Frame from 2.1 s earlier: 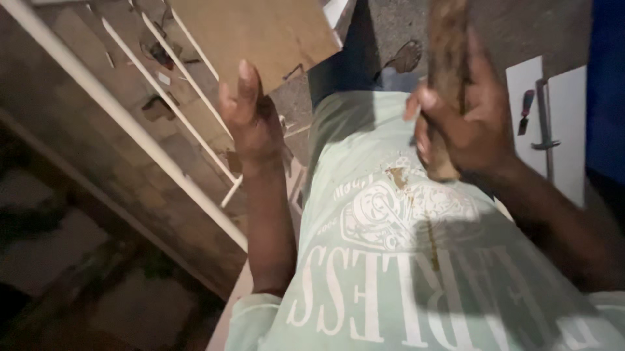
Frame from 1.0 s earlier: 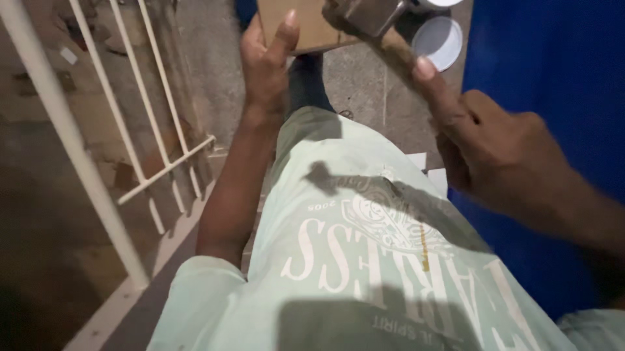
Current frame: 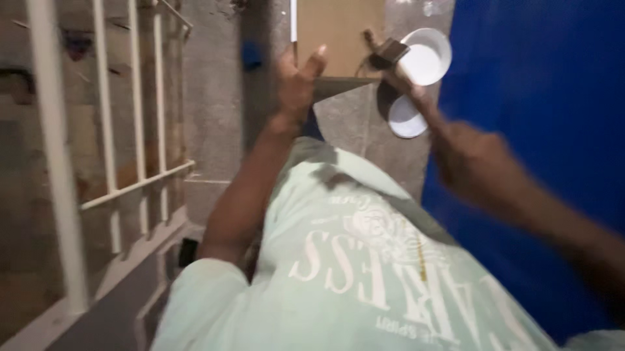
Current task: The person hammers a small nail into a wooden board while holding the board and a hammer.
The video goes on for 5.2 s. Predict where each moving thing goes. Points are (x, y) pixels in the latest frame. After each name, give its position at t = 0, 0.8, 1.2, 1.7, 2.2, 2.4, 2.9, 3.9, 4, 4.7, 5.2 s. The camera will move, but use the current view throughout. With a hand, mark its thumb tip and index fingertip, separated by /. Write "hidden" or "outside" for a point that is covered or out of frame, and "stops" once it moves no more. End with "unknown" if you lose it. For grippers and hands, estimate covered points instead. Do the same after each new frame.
wooden board assembly: (337, 34) (333, 40) (336, 46) (344, 45) (340, 45) (342, 49) (344, 43) (357, 19) (353, 9) (346, 15) (341, 18)
wooden-handled hammer: (415, 93) (412, 65) (413, 89) (434, 72) (464, 66) (455, 74) (414, 155) (365, 115) (390, 92) (393, 100) (433, 109)
left hand: (316, 49)/(319, 45) (320, 46)/(322, 44) (325, 47)/(327, 43) (326, 48)/(327, 42) (321, 49)/(322, 40) (320, 50)/(320, 44) (325, 42)/(325, 38) (354, 29)/(354, 27) (355, 32)/(355, 27) (350, 27)/(351, 22) (321, 30)/(323, 21)
right hand: (440, 140)/(429, 79) (439, 130)/(429, 65) (457, 126)/(438, 67) (458, 132)/(434, 71) (442, 88)/(473, 28) (433, 86)/(468, 50) (416, 172)/(432, 148) (375, 149)/(397, 112) (382, 139)/(404, 103) (386, 152)/(410, 108) (397, 108)/(426, 90)

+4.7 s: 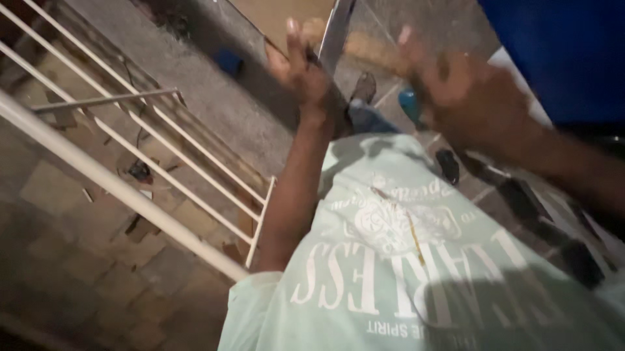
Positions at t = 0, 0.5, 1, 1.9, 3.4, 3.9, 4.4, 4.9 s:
wooden board assembly: (278, 14) (278, 23) (268, 40) (282, 42) (294, 50) (262, 12) outside outside
wooden-handled hammer: (381, 54) (433, 7) (354, 5) (360, 1) (361, 1) outside outside outside
left hand: (290, 23)/(289, 10) (272, 54)/(268, 39) (239, 77)/(245, 55) (243, 69)/(252, 49) (270, 73)/(259, 60) (275, 50)/(263, 49) outside outside
right hand: (414, 101)/(402, 49) (392, 46)/outside (342, 42)/outside (336, 34)/outside (334, 33)/(339, 16) (338, 34)/outside outside outside

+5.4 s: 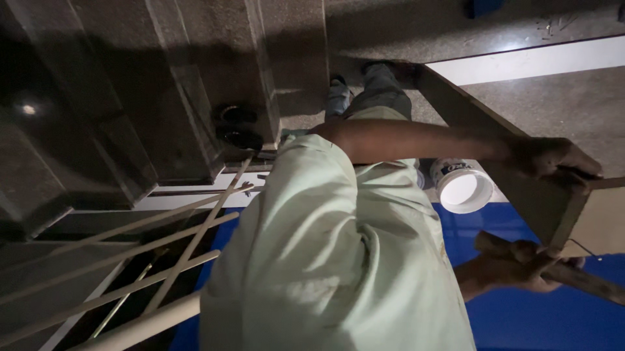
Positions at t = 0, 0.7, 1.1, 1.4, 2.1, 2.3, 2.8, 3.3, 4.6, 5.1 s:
wooden board assembly: (591, 216) outside (543, 167) (482, 189) (472, 194) (479, 192) (486, 178) (497, 180) (513, 184) (527, 187)
wooden-handled hammer: (571, 277) outside (568, 227) (519, 233) (479, 251) (474, 250) (461, 237) (466, 231) (478, 232) (484, 233)
left hand: (585, 188)/(592, 187) (594, 179)/(606, 185) (488, 191)/(502, 167) (435, 195)/(446, 180) (432, 190)/(434, 193) (432, 179)/(439, 178) (429, 161)/(435, 164) (436, 162)/(440, 163) (436, 169)/(431, 171) (445, 165)/(444, 169)
right hand: (559, 253)/(577, 250) (606, 253)/(607, 242) (533, 228)/(533, 224) (489, 226)/(502, 221) (468, 239)/(476, 245) (464, 234)/(473, 243) (452, 220)/(465, 228) (452, 217)/(468, 219) (454, 220)/(485, 219) (457, 219)/(491, 222)

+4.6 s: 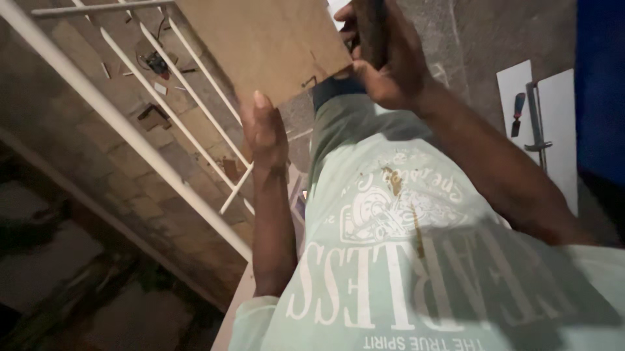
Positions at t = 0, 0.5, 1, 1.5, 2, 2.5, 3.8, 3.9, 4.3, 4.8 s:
wooden board assembly: (266, 44) (259, 32) (279, 43) (297, 58) (280, 58) stops
wooden-handled hammer: (371, 27) (375, 20) (451, 34) (490, 44) (445, 99) (384, 123) (364, 109) (383, 110) (409, 116) (454, 134)
left hand: (256, 98)/(264, 69) (248, 97)/(258, 65) (254, 93)/(257, 67) (264, 95)/(235, 75) (311, 85)/(291, 76) (311, 78)/(260, 65) (303, 79)/(244, 69) (301, 77)/(241, 67) (299, 76)/(236, 65) (299, 75)/(230, 69)
right hand: (344, 65)/(348, 17) (341, 69)/(354, 11) (424, 67)/outside (458, 114)/(488, 66) (426, 153)/(447, 88) (413, 174)/(387, 127) (427, 176)/(370, 112) (426, 177)/(359, 132) (430, 162)/(354, 124) (410, 175)/(352, 123)

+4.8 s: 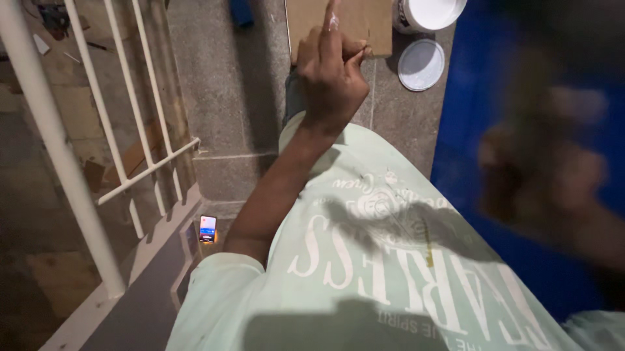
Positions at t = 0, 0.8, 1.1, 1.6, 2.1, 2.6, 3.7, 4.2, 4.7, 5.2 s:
wooden board assembly: (350, 21) (350, 21) (350, 21) (336, 18) (344, 24) (341, 26) (345, 60) (338, 57) (340, 60) (342, 64)
wooden-handled hammer: (542, 107) (510, 80) (504, 85) (445, 55) (443, 62) (434, 71) (422, 83) (418, 82) (419, 73) (426, 71)
left hand: (365, 48)/(335, 1) (366, 55)/(348, 1) (358, 62)/(345, 2) (313, 50)/(300, 53) (333, 45)/(328, 48) (343, 43)/(342, 51) (336, 48)/(329, 35) (326, 54)/(314, 34) (326, 55)/(325, 44) (326, 59)/(321, 46)
right hand: (453, 156)/(466, 78) (490, 116)/(541, 33) (453, 103)/(532, 44) (402, 87)/(481, 31) (411, 87)/(457, 33) (402, 86)/(423, 63) (394, 85)/(424, 66) (388, 78)/(410, 63) (391, 76)/(417, 55) (389, 84)/(417, 58)

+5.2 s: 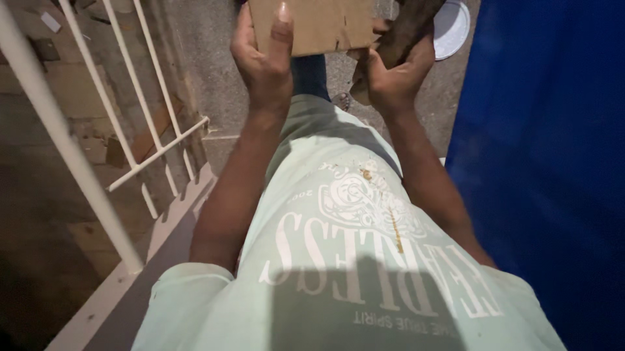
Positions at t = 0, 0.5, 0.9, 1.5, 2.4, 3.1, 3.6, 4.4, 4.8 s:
wooden board assembly: (314, 23) (318, 21) (317, 6) (320, 18) outside outside outside (317, 9) (312, 11)
wooden-handled hammer: (408, 27) (394, 27) (397, 21) (396, 27) (397, 25) (429, 87) (485, 61) (403, 49) (390, 47)
left hand: (283, 15)/(282, 2) (285, 15)/(284, 1) (290, 9)/outside (289, 10)/outside (282, 6)/outside outside outside (286, 8)/outside (285, 10)/outside
right hand: (369, 45)/(397, 13) (364, 43)/(393, 3) (365, 37)/(385, 3) (366, 37)/(387, 8) (364, 34)/(389, 4) (425, 124)/(433, 71) (445, 116)/(505, 39) (443, 131)/(423, 53) (445, 133)/(414, 57)

